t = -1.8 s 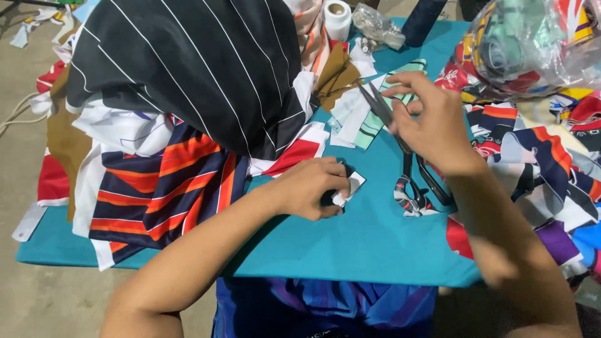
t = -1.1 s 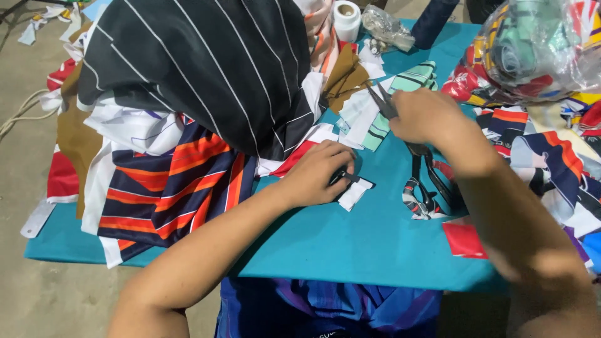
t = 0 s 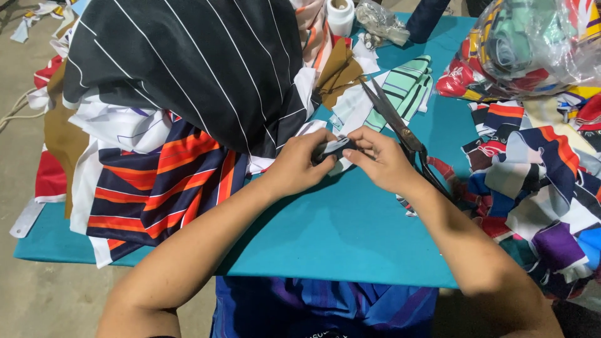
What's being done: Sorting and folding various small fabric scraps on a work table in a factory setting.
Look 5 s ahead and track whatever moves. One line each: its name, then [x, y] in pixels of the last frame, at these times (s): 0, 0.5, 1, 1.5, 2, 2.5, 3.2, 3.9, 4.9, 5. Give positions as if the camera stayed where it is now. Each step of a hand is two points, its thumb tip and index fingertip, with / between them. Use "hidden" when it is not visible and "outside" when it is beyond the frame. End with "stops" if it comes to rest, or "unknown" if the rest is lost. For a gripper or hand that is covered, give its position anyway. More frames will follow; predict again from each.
black and white fabric scrap: [338, 153] [349, 154] [338, 151] [340, 152] [340, 151] [345, 155] [344, 154] [347, 152] [348, 164] [348, 162]
left hand: [333, 155]/[336, 150] [339, 157]/[344, 139] [334, 151]/[337, 142] [331, 152]/[335, 145] [334, 150]/[336, 143] [337, 152]/[344, 148] [337, 158]/[339, 148] [335, 159]/[337, 154] [342, 161]/[343, 149] [340, 155]/[341, 149]
right hand: [346, 152]/[343, 147] [361, 152]/[352, 141] [334, 163]/[349, 159] [351, 154]/[355, 164] [373, 142]/[353, 138] [346, 157]/[344, 145] [345, 157]/[342, 154] [359, 153]/[358, 149] [346, 155]/[343, 151] [348, 152]/[344, 148]

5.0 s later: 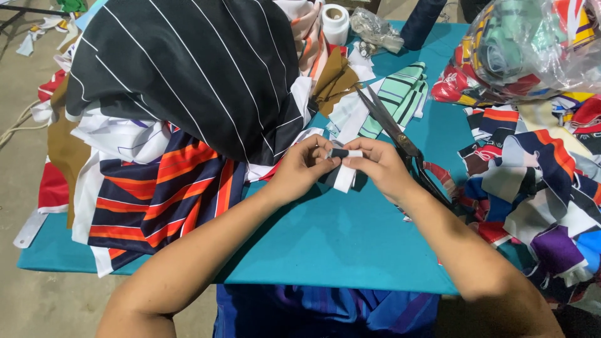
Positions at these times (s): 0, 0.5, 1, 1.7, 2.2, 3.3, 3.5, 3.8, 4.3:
black and white fabric scrap: [343, 167] [341, 165] [339, 162] [337, 162] [339, 156] [336, 152] stops
left hand: [335, 160]/[336, 154] [332, 158]/[334, 153] [330, 157]/[333, 148] [329, 146]/[332, 142] [332, 156]/[332, 142] [332, 156]/[327, 136] [336, 159]/[333, 140] [334, 153]/[329, 144] [334, 152]/[330, 144]
right hand: [343, 158]/[339, 154] [343, 161]/[337, 158] [345, 158]/[342, 146] [348, 158]/[334, 151] [344, 156]/[341, 146] [340, 165]/[335, 156] [339, 168]/[332, 165] [337, 164]/[334, 159] [342, 163]/[339, 166]

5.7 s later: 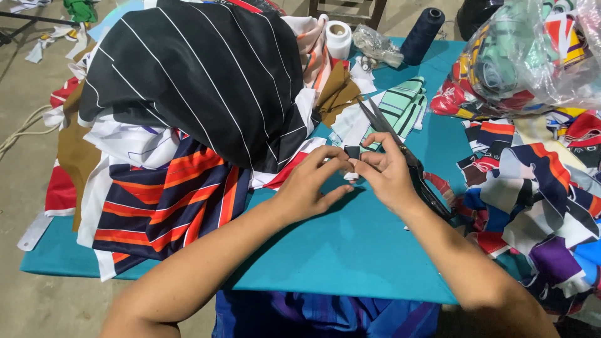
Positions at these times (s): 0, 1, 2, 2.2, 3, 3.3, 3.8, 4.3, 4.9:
red and white fabric scraps: hidden hidden [467, 252] [467, 252] [467, 252] [467, 252] [485, 255] [479, 249] [470, 244]
left hand: [347, 184]/[350, 170] [339, 166]/[341, 157] [345, 176]/[339, 186] [347, 173]/[346, 182] [391, 197]/[405, 189] [510, 248]/[509, 242] [511, 246]/[500, 244] [422, 198]/[424, 198] [389, 185]/[390, 187]
right hand: [356, 163]/[362, 146] [347, 166]/[346, 153] [600, 175]/[592, 176] outside [591, 243]/[582, 224] [555, 237]/[559, 211] [544, 228]/[543, 216] [501, 236]/[511, 225] [484, 237]/[484, 234]

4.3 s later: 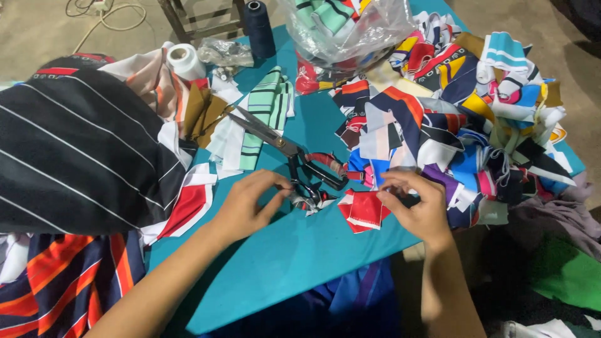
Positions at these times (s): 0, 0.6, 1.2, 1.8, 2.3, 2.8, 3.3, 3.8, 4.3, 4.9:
red and white fabric scraps: [364, 210] [358, 208] [321, 187] [207, 189] [210, 194] [212, 172] [210, 198] [212, 203] [214, 190] [207, 195]
left hand: [288, 190]/[291, 190] [264, 189]/[266, 189] [268, 189]/[267, 188] [204, 177]/[210, 182] [207, 183]/[209, 189] [209, 192]/[198, 190] [202, 185]/[204, 169] [212, 193]/[200, 176] [218, 198]/[210, 174] [204, 196]/[195, 165]
right hand: [377, 191]/[380, 176] [368, 196]/[365, 194] [335, 184]/[331, 186] [225, 159]/[215, 165] [240, 152]/[225, 159] [252, 141]/[239, 142] [234, 153]/[234, 143] [218, 199]/[222, 196] [224, 174]/[212, 168] [217, 188]/[210, 150]

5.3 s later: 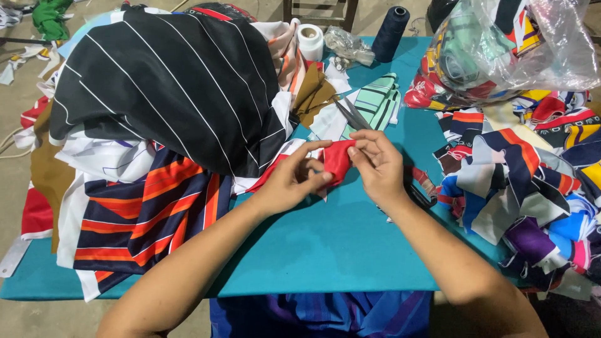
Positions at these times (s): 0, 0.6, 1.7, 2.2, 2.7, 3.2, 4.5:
red and white fabric scraps: [335, 163] [344, 171] [312, 179] [308, 181] [308, 181] [305, 177] [318, 181]
left hand: [328, 175]/[331, 143] [335, 191]/[329, 187] [317, 165]/[310, 170] [305, 160]/[306, 161] [310, 162]/[315, 163] [303, 155]/[308, 142] [322, 177]/[322, 162]
right hand: [350, 148]/[350, 135] [366, 143]/[362, 139] [320, 178]/[320, 161] [324, 178]/[327, 175] [339, 175]/[323, 150] [320, 174]/[321, 133] [323, 173]/[319, 181]

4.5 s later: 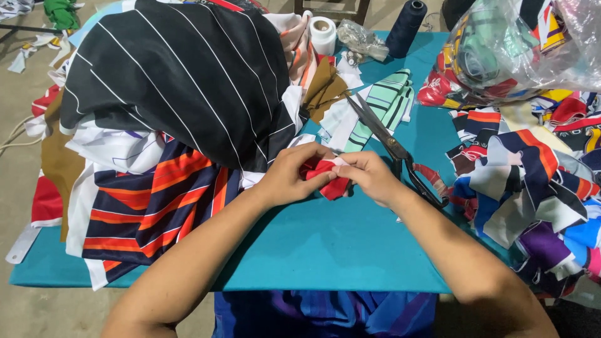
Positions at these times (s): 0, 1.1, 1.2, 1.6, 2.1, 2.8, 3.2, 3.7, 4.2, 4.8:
red and white fabric scraps: [329, 177] [328, 162] [328, 166] [324, 168] [325, 168] [325, 171] [326, 174] [328, 175] [324, 178] [331, 171]
left hand: [334, 173]/[334, 158] [319, 162]/[318, 163] [320, 164]/[320, 162] [326, 159]/[323, 156] [325, 157]/[320, 157] [330, 161]/[324, 157] [333, 165]/[327, 164] [336, 167]/[331, 162] [336, 177]/[327, 156] [327, 163]/[320, 163]
right hand: [333, 170]/[329, 177] [340, 150]/[337, 147] [338, 153]/[336, 150] [335, 156]/[330, 158] [338, 157]/[332, 157] [334, 160]/[328, 163] [336, 161]/[329, 165] [338, 161]/[333, 164] [332, 166]/[328, 174] [342, 151]/[337, 166]

